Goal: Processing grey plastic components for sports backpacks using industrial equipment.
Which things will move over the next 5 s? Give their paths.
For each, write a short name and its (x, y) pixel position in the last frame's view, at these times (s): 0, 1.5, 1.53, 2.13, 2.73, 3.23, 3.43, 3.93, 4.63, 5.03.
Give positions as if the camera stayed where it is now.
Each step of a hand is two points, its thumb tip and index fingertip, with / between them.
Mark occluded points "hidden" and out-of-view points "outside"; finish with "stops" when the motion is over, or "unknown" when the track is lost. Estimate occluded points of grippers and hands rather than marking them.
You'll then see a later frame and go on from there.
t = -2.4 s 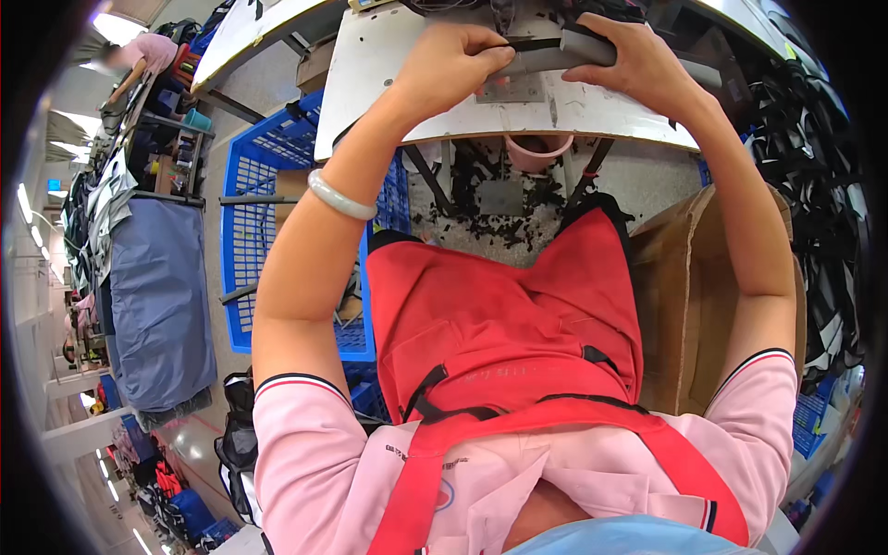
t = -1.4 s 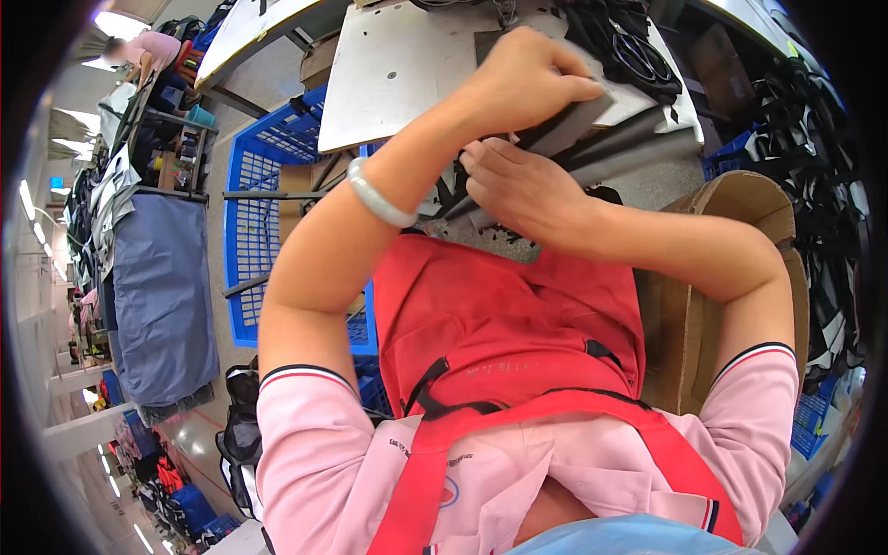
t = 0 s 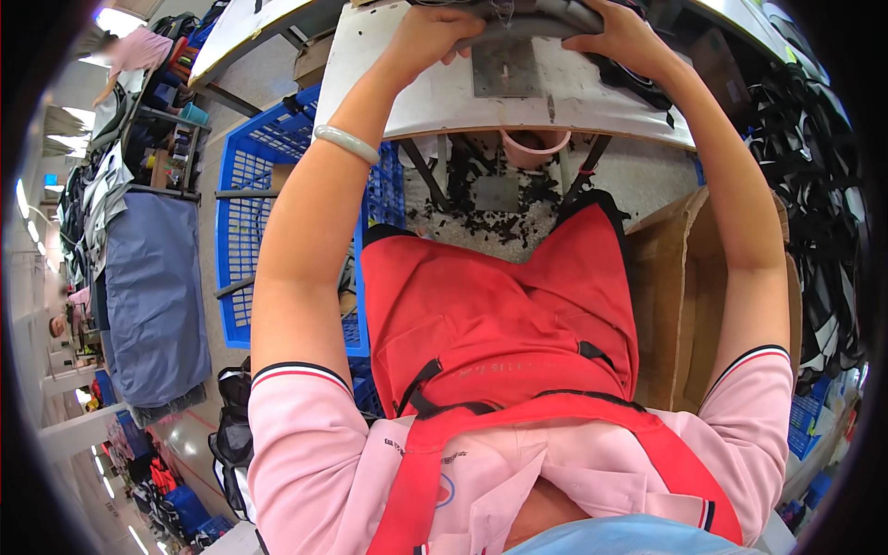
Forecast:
long chain of grey strips on black webbing: (497, 28) (509, 38) (510, 36) (584, 122) (513, 53) (511, 42) (506, 35) (380, 155) (646, 248) (613, 307)
bunch of cut grey strips: (580, 17) (610, 28) (607, 26) (555, 169) (637, 67) (633, 61) (630, 61) (738, 305) (697, 340) (674, 357)
left hand: (471, 26)/(474, 33) (492, 32)/(489, 42) (492, 28)/(491, 40) (573, 95)/(565, 99) (490, 49)/(483, 49) (482, 39)/(475, 41) (475, 27)/(476, 30) (392, 112)/(397, 117) (601, 248)/(581, 251) (617, 301)/(617, 302)
right hand: (569, 44)/outside (603, 62)/(613, 19) (601, 56)/(610, 13) (536, 179)/(521, 158) (617, 75)/(611, 30) (604, 59)/(597, 18) (604, 56)/(604, 32) (793, 261)/(806, 230) (701, 252)/(684, 239) (661, 315)/(661, 275)

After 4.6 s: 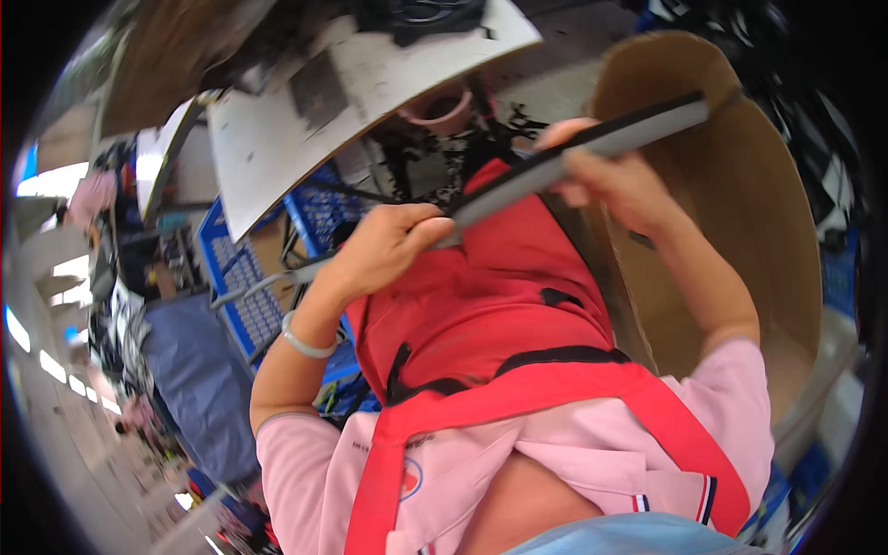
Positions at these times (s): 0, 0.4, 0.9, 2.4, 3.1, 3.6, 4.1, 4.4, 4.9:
long chain of grey strips on black webbing: (493, 197) (487, 272) (439, 341) (372, 216) (296, 95) (291, 89) (264, 183) (303, 177) (302, 190)
bunch of cut grey strips: (680, 238) (663, 265) (663, 265) hidden hidden hidden hidden hidden hidden
bunch of cut grey strips: hidden hidden hidden hidden hidden hidden outside outside (491, 119)
black-handled scissors: (437, 12) (437, 12) (437, 12) (437, 12) (437, 12) (437, 12) (437, 12) outside (411, 107)
left hand: (443, 223)/(436, 230) (480, 268)/(492, 263) (382, 404)/(381, 399) (347, 221)/(370, 220) (280, 110)/(278, 102) (271, 104)/(274, 96) (257, 147)/(269, 141) (294, 167)/(308, 164) (290, 175)/(304, 164)
right hand: (563, 166)/(538, 161) (555, 255)/(530, 214) (498, 288)/(479, 274) (419, 158)/(393, 148) (339, 68)/(318, 50) (329, 62)/(314, 38) outside outside (430, 125)/(429, 105)

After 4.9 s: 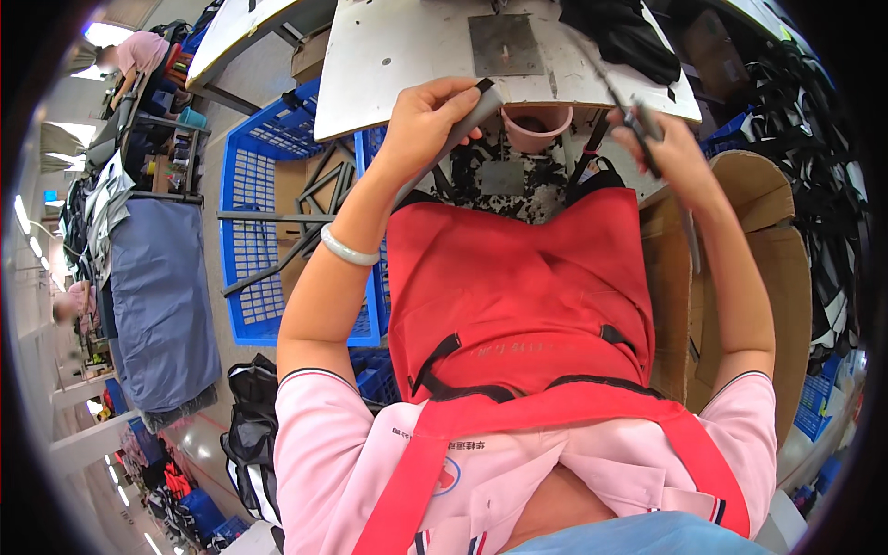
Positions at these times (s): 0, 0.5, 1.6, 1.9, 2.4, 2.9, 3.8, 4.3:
long chain of grey strips on black webbing: (469, 118) (496, 128) (482, 35) (532, 143) (510, 149) (509, 39) (496, 103) (504, 111)
bunch of cut grey strips: (666, 160) (593, 175) (651, 57) (608, 165) (601, 113) (616, 43) (584, 117) (604, 80)
black-handled scissors: (627, 114) (566, 162) (628, 39) (633, 49) stops
left hand: (474, 94)/(482, 95) (501, 106)/(506, 100) (490, 20)/(486, 18) (576, 87)/(568, 80) (509, 138)/(507, 149) (502, 34)/(497, 33) (523, 60)/(516, 57) (505, 106)/(501, 120)
right hand: (620, 136)/(614, 119) (565, 202)/(579, 161) (641, 60)/(652, 43) (527, 173)/(506, 156) (571, 139)/(580, 121) (564, 48)/(569, 13) (532, 120)/(518, 103) (596, 103)/(590, 52)

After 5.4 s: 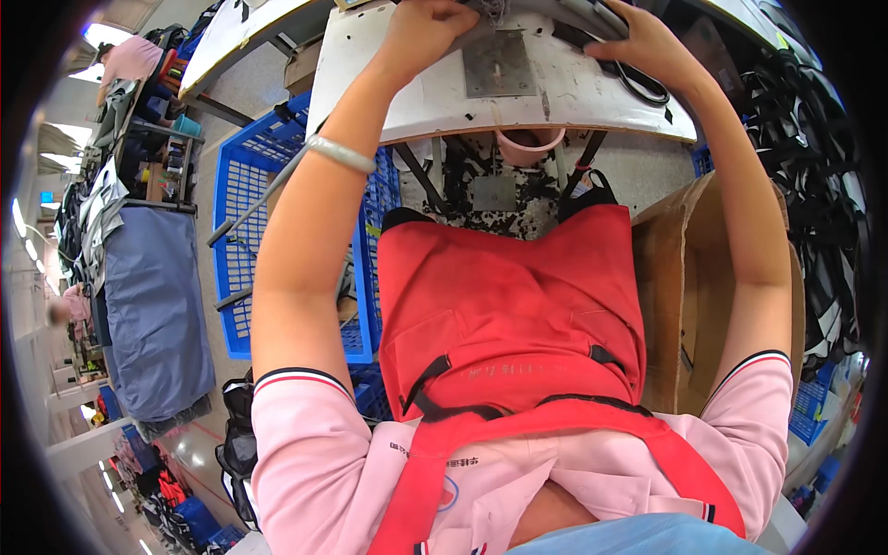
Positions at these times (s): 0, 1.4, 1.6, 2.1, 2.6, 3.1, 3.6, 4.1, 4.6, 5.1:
long chain of grey strips on black webbing: (475, 31) (506, 52) (508, 46) (496, 29) (572, 125) (521, 132) (503, 54) (484, 36) (428, 153) (436, 246)
bunch of cut grey strips: (608, 21) (644, 67) (647, 66) (638, 62) (554, 178) (660, 106) (655, 62) (650, 54) (761, 254) hidden
left hand: (474, 29)/(473, 34) (475, 51)/(471, 47) (475, 45)/(471, 43) (462, 28)/(464, 27) (572, 103)/(564, 105) (504, 134)/(499, 129) (482, 53)/(475, 53) (465, 32)/(471, 34) (433, 136)/(432, 138) (602, 268)/(594, 247)
right hand: (587, 53)/(599, 5) (592, 50)/(616, 31) (605, 46)/(619, 32) (583, 21)/(597, 16) (509, 181)/(497, 170) (639, 127)/(636, 97) (619, 68)/(625, 56) (610, 46)/(614, 34) (784, 243)/(790, 210) (621, 237)/(616, 211)

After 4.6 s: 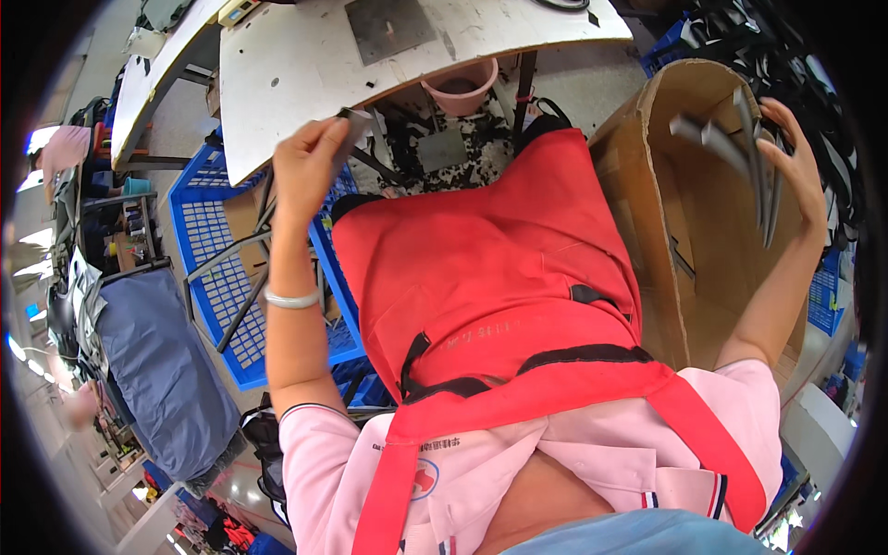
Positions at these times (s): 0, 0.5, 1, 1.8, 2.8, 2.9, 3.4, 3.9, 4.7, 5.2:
long chain of grey strips on black webbing: (347, 136) (384, 225) (505, 191) (387, 10) (378, 161) (389, 108) (374, 18) (349, 0) (384, 53) (381, 8)
bunch of cut grey strips: hidden hidden hidden hidden (498, 48) (483, 21) outside outside (495, 1) outside
left hand: (345, 117)/(348, 119) (557, 204)/(546, 183) (506, 208)/(511, 200) (376, 10)/(372, 12) (397, 99)/(397, 109) (388, 96)/(396, 110) (352, 23)/(349, 26) (332, 0)/(336, 11) (358, 56)/(363, 69) (357, 13)/(355, 19)
right hand: (762, 137)/(760, 102) (575, 165)/(564, 137) (515, 225)/(482, 157) (431, 10)/outside (451, 95)/(447, 67) (466, 63)/(451, 21) (447, 7)/outside outside (478, 35)/outside (470, 0)/outside

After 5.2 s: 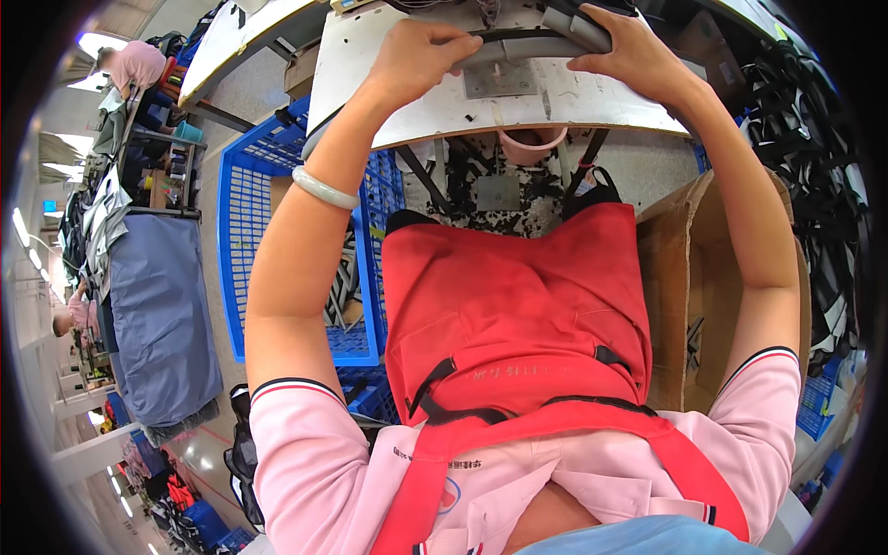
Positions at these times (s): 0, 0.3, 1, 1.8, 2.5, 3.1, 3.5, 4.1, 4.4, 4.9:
long chain of grey strips on black webbing: (497, 47) (491, 41) (419, 91) (420, 91) (414, 164) (490, 150) (495, 65) (491, 39) (488, 33) (541, 130)
bunch of cut grey strips: (590, 31) (586, 25) (601, 36) (586, 47) (548, 176) (601, 121) (601, 50) (603, 35) (604, 33) (562, 175)
left hand: (477, 45)/(469, 49) (474, 38)/(473, 41) (419, 86)/(412, 95) (414, 87)/(407, 91) (469, 104)/(462, 109) (474, 155)/(475, 161) (473, 64)/(465, 66) (468, 35)/(468, 36) (456, 25)/(462, 26) (551, 105)/(539, 107)
right hand: (576, 66)/(587, 16) (573, 59)/(584, 3) (566, 59)/(582, 14) (555, 61)/(566, 10) (507, 197)/(492, 171) (590, 147)/(583, 94) (589, 75)/(597, 20) (582, 52)/(589, 8) (586, 47)/(596, 9) (492, 195)/(485, 185)

